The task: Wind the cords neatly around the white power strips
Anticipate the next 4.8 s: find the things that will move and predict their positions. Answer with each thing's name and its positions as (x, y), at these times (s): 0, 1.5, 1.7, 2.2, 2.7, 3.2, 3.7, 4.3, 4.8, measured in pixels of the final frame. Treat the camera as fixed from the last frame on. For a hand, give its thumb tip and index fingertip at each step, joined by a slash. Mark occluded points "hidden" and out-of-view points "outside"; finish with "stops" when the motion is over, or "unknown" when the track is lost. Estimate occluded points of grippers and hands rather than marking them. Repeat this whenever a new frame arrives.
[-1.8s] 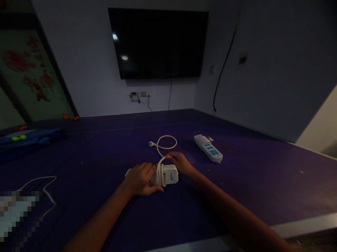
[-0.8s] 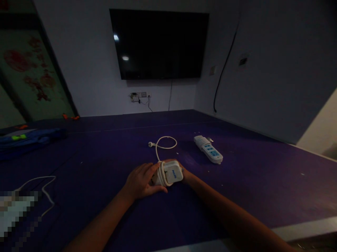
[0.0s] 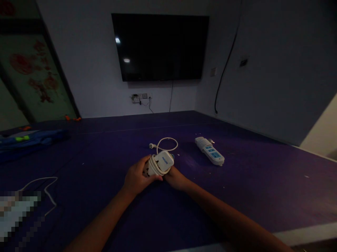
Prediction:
white Philips power strip with cord: (155, 167) (132, 152) (134, 153) (148, 164) (151, 164) (137, 157) (159, 178) (163, 181) (164, 181)
left hand: (160, 178)/(151, 156) (139, 155)/(126, 147) (142, 157)/(129, 148) (157, 176)/(146, 154) (155, 173)/(150, 157) (143, 162)/(135, 148) (164, 193)/(161, 166) (167, 200)/(162, 171) (166, 199)/(161, 172)
right hand: (157, 174)/(152, 170) (158, 172)/(152, 169) (158, 172)/(151, 168) (160, 172)/(154, 169) (159, 169)/(156, 162) (161, 169)/(156, 163) (173, 154)/(167, 149) (168, 157)/(163, 157) (167, 160)/(162, 160)

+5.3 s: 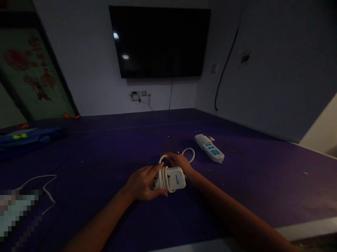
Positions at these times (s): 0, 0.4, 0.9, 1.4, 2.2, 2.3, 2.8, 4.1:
white Philips power strip with cord: (163, 179) (162, 178) (159, 172) (153, 163) (143, 160) (144, 161) (138, 158) (147, 159)
left hand: (166, 198)/(164, 165) (166, 197)/(164, 162) (164, 190)/(153, 162) (160, 177)/(145, 164) (147, 156)/(143, 151) (147, 156)/(142, 151) (146, 156)/(137, 151) (155, 166)/(141, 147)
right hand: (166, 158)/(162, 158) (166, 157)/(163, 158) (166, 158)/(165, 161) (163, 166)/(158, 165) (155, 167)/(156, 169) (156, 166)/(157, 169) (159, 176)/(156, 174) (159, 169)/(156, 168)

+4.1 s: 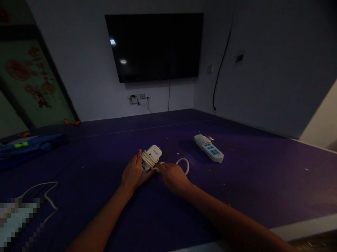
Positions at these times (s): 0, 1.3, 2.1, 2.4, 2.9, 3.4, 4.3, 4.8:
white Philips power strip with cord: (147, 162) (126, 153) (162, 185) (167, 190) (165, 184) (157, 171) (161, 177) (165, 178)
left hand: (155, 169)/(141, 150) (132, 156)/(121, 146) (164, 199)/(165, 170) (167, 208)/(170, 169) (168, 200)/(163, 161) (161, 181)/(150, 150) (164, 190)/(157, 155) (168, 196)/(158, 157)
right hand: (159, 171)/(156, 171) (170, 167)/(162, 169) (181, 145)/(180, 144) (177, 146)/(175, 151) (166, 158)/(173, 165) (174, 151)/(168, 156) (171, 151)/(169, 157) (167, 153)/(167, 158)

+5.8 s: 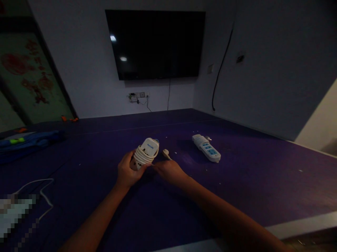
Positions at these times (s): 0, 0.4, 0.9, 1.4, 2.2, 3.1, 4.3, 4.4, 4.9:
white Philips power strip with cord: (142, 157) (135, 157) (142, 158) (149, 160) (135, 154) (164, 184) stops
left hand: (148, 164)/(137, 152) (141, 158)/(131, 151) (148, 162)/(138, 152) (158, 172)/(145, 155) (140, 159)/(131, 150) (167, 207)/(162, 162) (156, 178)/(165, 169) (157, 178)/(166, 170) (163, 181)/(163, 167)
right hand: (156, 169)/(156, 171) (159, 167)/(157, 167) (158, 168)/(154, 166) (158, 168)/(156, 165) (157, 170)/(152, 164) (167, 159)/(158, 152) (168, 163)/(162, 163) (168, 163)/(161, 162) (163, 167)/(157, 164)

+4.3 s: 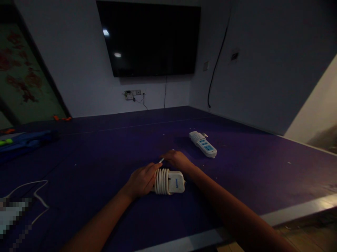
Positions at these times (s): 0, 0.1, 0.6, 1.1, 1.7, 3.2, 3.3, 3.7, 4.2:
white Philips power strip with cord: (161, 181) (162, 181) (161, 182) (152, 181) (146, 177) (146, 156) (148, 157) (150, 159) (153, 158)
left hand: (155, 175)/(163, 166) (156, 175)/(164, 166) (162, 178)/(161, 164) (148, 163)/(149, 166) (136, 154)/(141, 160) (138, 152)/(150, 159) (140, 153)/(149, 161) (149, 159)/(149, 162) (148, 158)/(152, 159)
right hand: (166, 160)/(160, 160) (166, 160)/(159, 159) (162, 164)/(155, 161) (157, 176)/(150, 157) (155, 191)/(147, 159) (157, 153)/(158, 165) (157, 154)/(157, 164) (150, 164)/(150, 163) (156, 160)/(153, 157)

